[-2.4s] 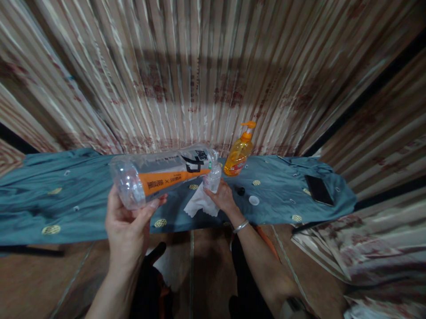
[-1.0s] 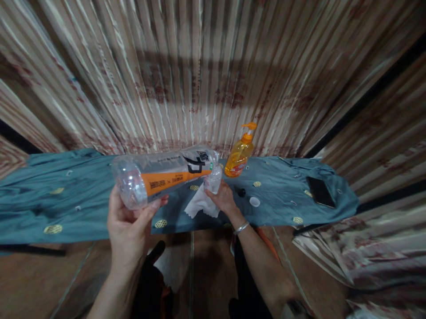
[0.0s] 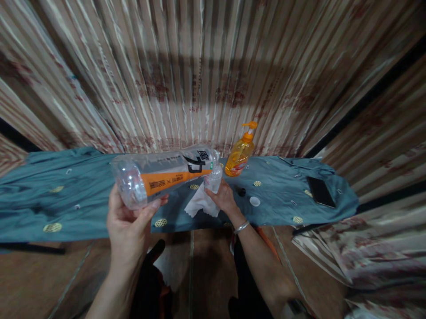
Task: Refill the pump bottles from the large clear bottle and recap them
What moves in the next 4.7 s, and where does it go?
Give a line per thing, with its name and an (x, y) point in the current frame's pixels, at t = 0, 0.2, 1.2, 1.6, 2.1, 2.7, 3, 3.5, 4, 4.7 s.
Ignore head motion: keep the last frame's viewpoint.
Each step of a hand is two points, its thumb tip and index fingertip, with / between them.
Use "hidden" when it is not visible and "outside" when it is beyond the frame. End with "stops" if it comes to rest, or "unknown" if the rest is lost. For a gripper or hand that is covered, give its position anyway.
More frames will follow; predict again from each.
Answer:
left hand: (165, 196)/(135, 180) (165, 196)/(136, 182) (163, 199)/(138, 188) (164, 198)/(137, 183) (164, 199)/(140, 188) (166, 201)/(141, 189) (167, 204)/(142, 190) stops

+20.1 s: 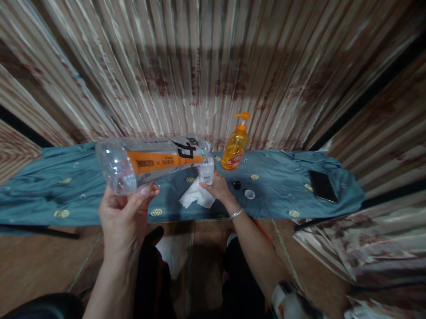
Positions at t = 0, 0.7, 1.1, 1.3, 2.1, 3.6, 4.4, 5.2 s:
left hand: (158, 185)/(135, 173) (159, 183)/(135, 169) (156, 183)/(132, 170) (155, 182)/(132, 168) (155, 185)/(135, 176) (157, 174)/(136, 165) (159, 176)/(132, 171) (155, 176)/(127, 161)

